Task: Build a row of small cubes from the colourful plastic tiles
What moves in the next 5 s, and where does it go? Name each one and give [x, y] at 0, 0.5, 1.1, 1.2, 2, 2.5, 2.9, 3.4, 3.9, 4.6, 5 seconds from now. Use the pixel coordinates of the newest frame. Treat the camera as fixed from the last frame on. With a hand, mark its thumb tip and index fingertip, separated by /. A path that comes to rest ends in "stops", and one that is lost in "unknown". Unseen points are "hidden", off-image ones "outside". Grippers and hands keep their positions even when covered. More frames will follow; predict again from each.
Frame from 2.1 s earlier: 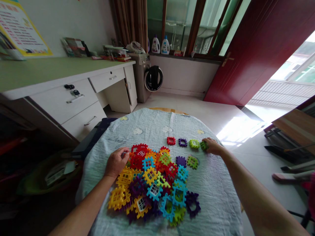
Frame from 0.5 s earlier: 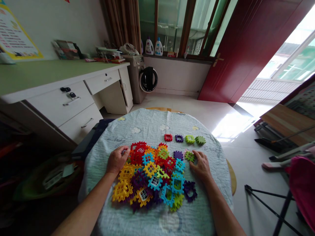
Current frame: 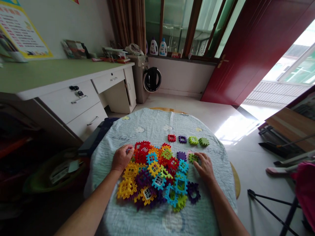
green tile with lattice centre: [167, 153] [167, 159] [167, 157] [168, 158] [174, 156] [196, 151] [199, 162] [196, 158] [194, 158] [196, 139] [194, 139]
green square tile: [192, 158] [192, 158] [192, 158] [192, 158] [192, 158] [192, 158] [192, 158] [193, 158] [193, 159] [195, 140] [194, 140]
right hand: [194, 161]/[194, 155] [174, 166]/[173, 169] [170, 162]/[169, 162] [171, 161]/[170, 160] [172, 160]/[174, 159] [195, 154]/[197, 150] [200, 162]/[201, 157] [194, 163]/[194, 154] [193, 163]/[192, 154] [197, 145]/[193, 137] [196, 144]/[191, 137]

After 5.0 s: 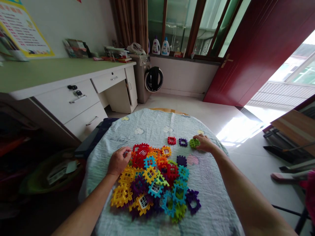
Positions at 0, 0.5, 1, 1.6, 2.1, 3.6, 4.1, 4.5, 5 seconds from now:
green tile with lattice centre: [196, 142] [195, 141] [205, 137] [207, 144] stops
green square tile: [195, 143] [194, 143] [205, 138] [206, 145] stops
red tile with white window: [143, 153] [143, 153] [143, 153] [143, 153] [143, 153] [142, 153] [136, 152] [128, 153] [125, 151]
left hand: [130, 153]/[131, 152] [130, 153]/[131, 152] [130, 153]/[131, 152] [130, 152]/[131, 152] [130, 153]/[131, 153] [140, 159]/[143, 149] [135, 156]/[137, 154] [125, 151]/[124, 145] [123, 177]/[129, 169]
right hand: [198, 148]/[193, 140] [197, 147]/[192, 140] [205, 141]/[203, 134] [208, 149]/[204, 140] [198, 163]/[196, 157] [192, 167]/[192, 163] stops

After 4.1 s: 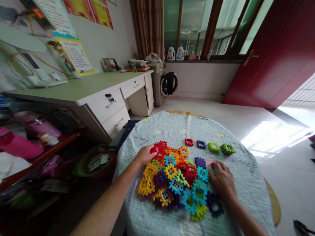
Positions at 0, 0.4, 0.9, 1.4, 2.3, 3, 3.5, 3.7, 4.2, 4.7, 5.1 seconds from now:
red tile with white window: [157, 150] [151, 150] [148, 148] stops
yellow window tile: [151, 170] [151, 170] [152, 168] [153, 158] [156, 156] stops
yellow square frame tile: [146, 186] [146, 186] [146, 186] [146, 186] [149, 169] [149, 163] [147, 159] [145, 158] [147, 156] [150, 153] [178, 138]
left hand: [156, 153]/[157, 152] [148, 148]/[146, 143] [146, 171]/[151, 164] [147, 168]/[150, 164] [150, 175]/[152, 169] [146, 167]/[149, 158] [144, 158]/[148, 156] [144, 160]/[148, 152] [145, 170]/[159, 161] [148, 159]/[156, 148] [177, 144]/[179, 138]

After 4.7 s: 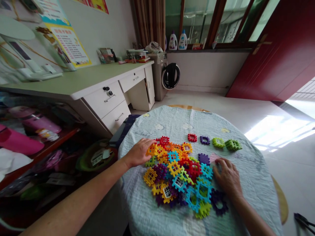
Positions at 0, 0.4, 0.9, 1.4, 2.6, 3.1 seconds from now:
yellow square frame tile: [152, 149] [181, 134] stops
left hand: [150, 155]/[158, 144] [179, 139]/[181, 133] [180, 140]/[182, 134] [175, 137]/[178, 128] [186, 155]/[191, 155] [168, 152]/[174, 149]

